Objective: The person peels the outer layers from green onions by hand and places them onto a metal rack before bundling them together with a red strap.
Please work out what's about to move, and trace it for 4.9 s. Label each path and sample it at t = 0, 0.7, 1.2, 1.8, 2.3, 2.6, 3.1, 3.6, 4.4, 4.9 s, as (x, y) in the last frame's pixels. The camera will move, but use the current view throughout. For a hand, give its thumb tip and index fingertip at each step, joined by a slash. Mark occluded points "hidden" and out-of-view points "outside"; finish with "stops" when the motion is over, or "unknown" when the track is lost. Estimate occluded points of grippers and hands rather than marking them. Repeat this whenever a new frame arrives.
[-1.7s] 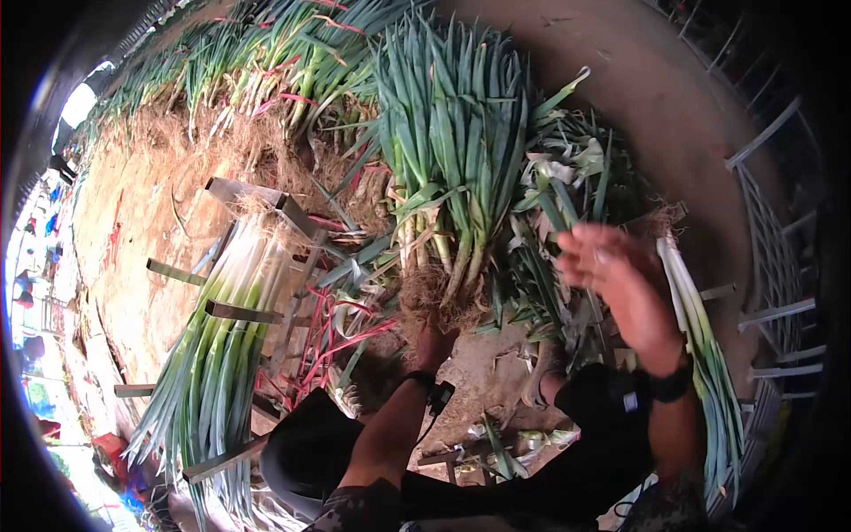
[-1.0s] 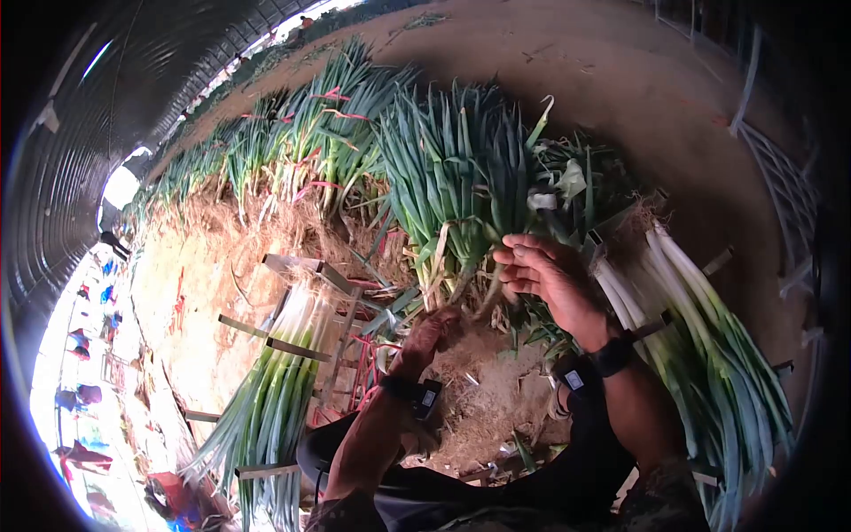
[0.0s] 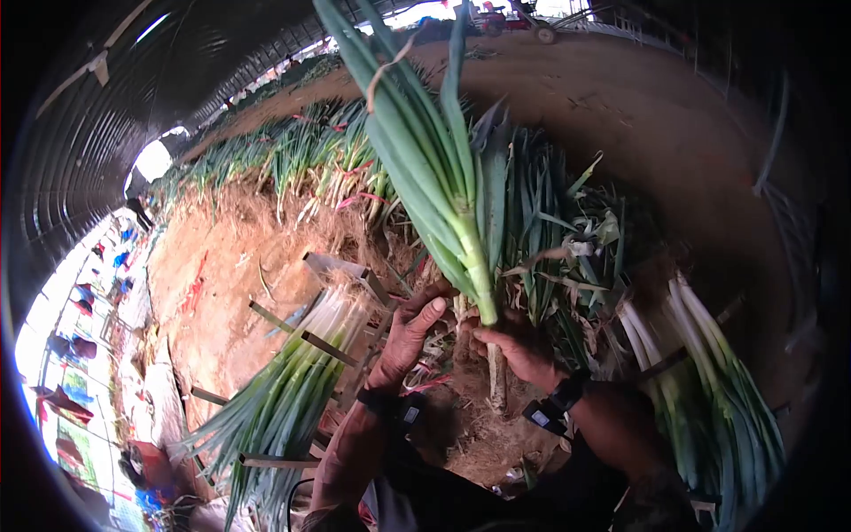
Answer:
long green onion: (468, 239) (455, 236) (426, 270) (426, 269) (426, 304) (367, 295) (332, 306) (328, 322) (324, 341) (323, 322)
left hand: (441, 300)/(452, 291) (454, 359)/(472, 351) (414, 295)/(424, 297) (399, 290)/(409, 284) (426, 305)/(433, 301) (355, 285)/(369, 285) (314, 294)/(322, 287) (306, 303)/(317, 299) (289, 319)/(304, 317) (293, 306)/(295, 305)
right hand: (479, 333)/(471, 318) (499, 284)/(489, 303) (478, 316)/(478, 324) (479, 320)/(475, 339) (468, 324)/(464, 328) (514, 389)/(523, 390) (492, 380)/(496, 365) (497, 413)/(496, 413) (513, 475)/(517, 467) (464, 433)/(466, 409)

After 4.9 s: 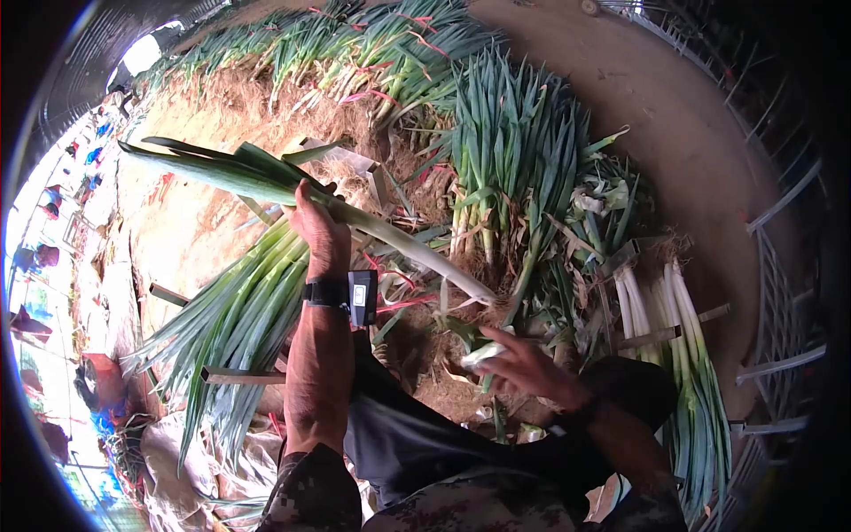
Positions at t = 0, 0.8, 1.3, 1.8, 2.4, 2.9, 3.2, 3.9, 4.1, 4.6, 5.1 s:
long green onion: (332, 207) (328, 193) (404, 177) (403, 200) (336, 204) (340, 213) (348, 204) (368, 211) (366, 218) (339, 233) (320, 214)
left hand: (301, 183)/(300, 183) (290, 173)/(310, 164) (403, 176)/(384, 144) (354, 170)/(401, 148) (278, 184)/(317, 164) (302, 171)/(339, 150) (307, 171)/(356, 152) (335, 173)/(382, 158) (332, 175)/(379, 157) (302, 181)/(333, 159) (259, 205)/(284, 188)
right hand: (489, 361)/(486, 334) (506, 370)/(511, 357) (454, 246)/(459, 228) (510, 225)/(500, 228) (524, 380)/(529, 372) (443, 308)/(442, 294) (437, 292)/(436, 283) (446, 291)/(445, 283) (469, 275)/(466, 271) (504, 332)/(506, 328) (518, 315)/(520, 298)

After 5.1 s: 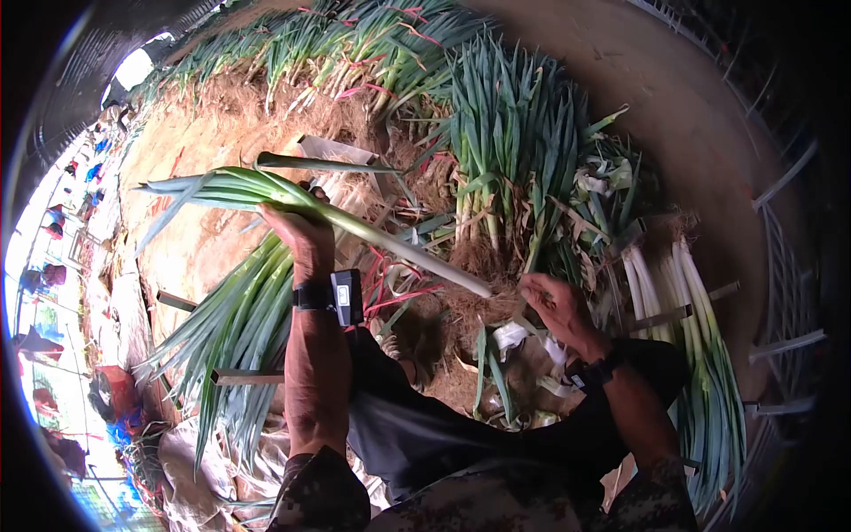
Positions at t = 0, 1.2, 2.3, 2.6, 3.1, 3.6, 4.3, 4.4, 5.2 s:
long green onion: (319, 209) (485, 221) (469, 162) (467, 159) (498, 163) hidden (724, 346) (721, 344) (710, 322)
left hand: (257, 205)/(282, 185) (444, 170)/(448, 190) (475, 182)/(486, 181) (467, 176)/(486, 187) (442, 163)/(477, 162) (504, 175)/(521, 195) (508, 208)/(513, 225) (514, 211)/(514, 228) (516, 227)/(521, 229)
right hand: (525, 299)/(526, 282) (477, 251)/(482, 247) (495, 229)/(492, 207) (478, 264)/(473, 235) (498, 252)/(496, 232) unknown

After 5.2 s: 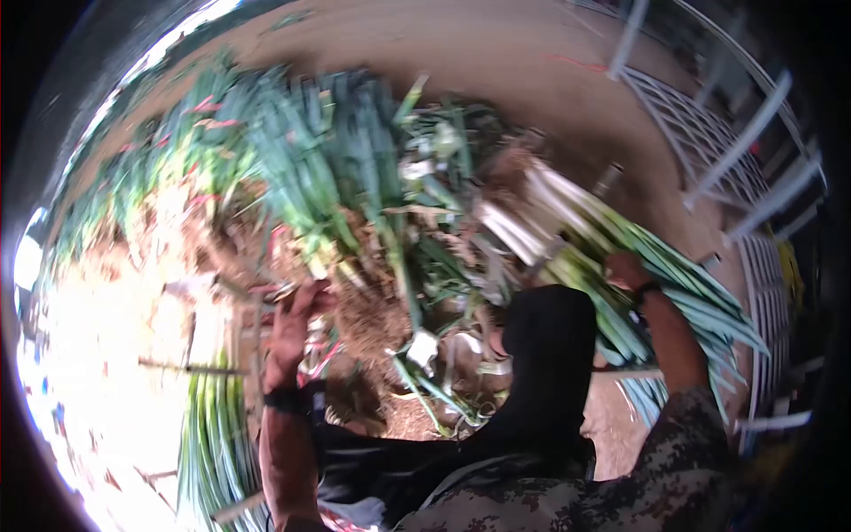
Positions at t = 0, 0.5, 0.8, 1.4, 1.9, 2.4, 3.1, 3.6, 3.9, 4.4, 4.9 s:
thick green onion: (394, 246) (394, 246) (394, 246) (411, 248) (390, 222) (376, 185) (330, 198) (292, 236) (294, 234) (277, 248) (281, 290)
left hand: (307, 297)/(326, 285) (314, 292)/(323, 292) (379, 292)/(381, 292) (426, 293)/(420, 297) (417, 262)/(416, 270) (396, 309)/(397, 286) (383, 376)/(383, 367) (277, 266)/(288, 260) (276, 277)/(292, 275) (229, 277)/(274, 264) (326, 328)/(320, 329)
right hand: (608, 270)/(607, 262) (409, 212)/(397, 205) (415, 211)/(405, 211) (436, 194)/(422, 196) (438, 174)/(423, 175) (379, 192)/(367, 193) (329, 218)/(323, 216) (312, 270)/(309, 266) (308, 266)/(302, 260) (305, 268)/(296, 283) (303, 289)/(304, 309)

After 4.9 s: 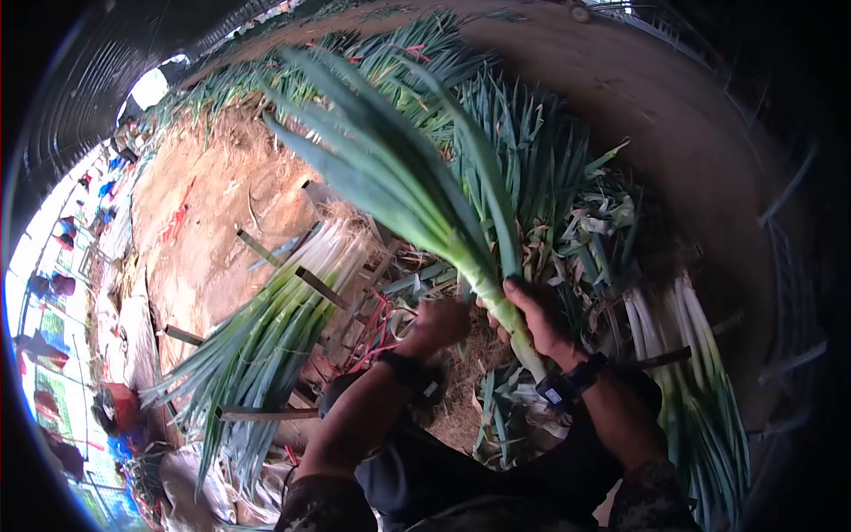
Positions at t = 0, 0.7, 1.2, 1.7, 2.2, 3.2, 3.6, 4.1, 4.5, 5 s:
thick green onion: (472, 266) (417, 248) (349, 277) (344, 286) (360, 265) (331, 260) (343, 269) stops
left hand: (471, 318)/(462, 315) (396, 220)/(411, 224) (305, 245)/(322, 248) (306, 256)/(322, 260) (316, 238)/(332, 237) (305, 243)/(301, 237) (284, 246)/(313, 238) (282, 240)/(306, 238) (278, 238)/(295, 232) (273, 243)/(294, 235)
right hand: (511, 281)/(491, 297) (537, 245)/(511, 254) (533, 298)/(516, 326) (559, 341)/(552, 368) (609, 367)/(605, 373) (512, 390)/(520, 385) (516, 344)/(527, 341) (532, 437)/(534, 429) (516, 373)/(534, 370) (497, 338)/(499, 329)

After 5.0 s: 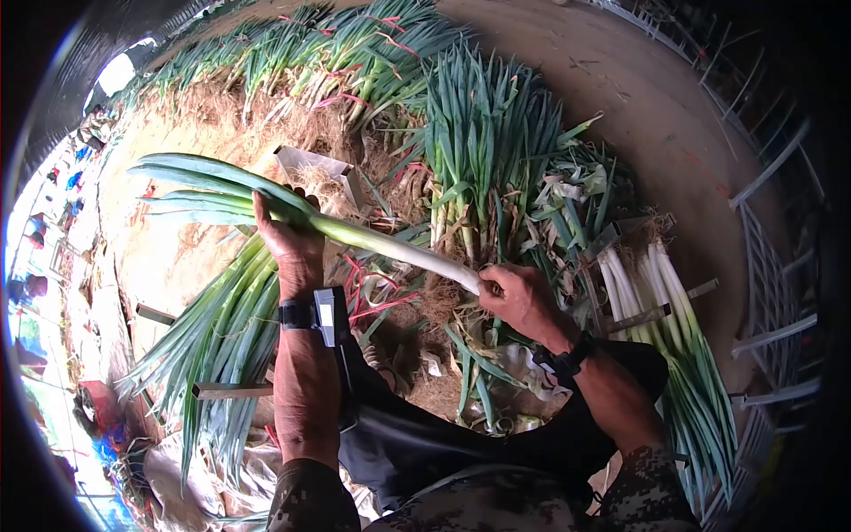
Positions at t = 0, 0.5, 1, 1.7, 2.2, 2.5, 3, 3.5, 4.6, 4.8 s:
thick green onion: (319, 223) (314, 226) (343, 197) (404, 198) (398, 204) (379, 193) (343, 211) (332, 222) (288, 238) (289, 234)
left hand: (251, 197)/(273, 188) (251, 203)/(282, 190) (307, 173)/(335, 160) (396, 185)/(397, 166) (381, 181)/(382, 168) (351, 174)/(374, 166) (279, 177)/(311, 161) (269, 193)/(296, 181) (223, 229)/(254, 214) (224, 225)/(255, 209)
right hand: (485, 286)/(487, 277) (506, 277)/(502, 274) (451, 269)/(450, 257) (448, 254)/(449, 248) (433, 269)/(445, 252) (477, 279)/(487, 276) (478, 301)/(481, 282) (479, 306)/(483, 303) (534, 339)/(540, 340) (527, 328)/(533, 308)

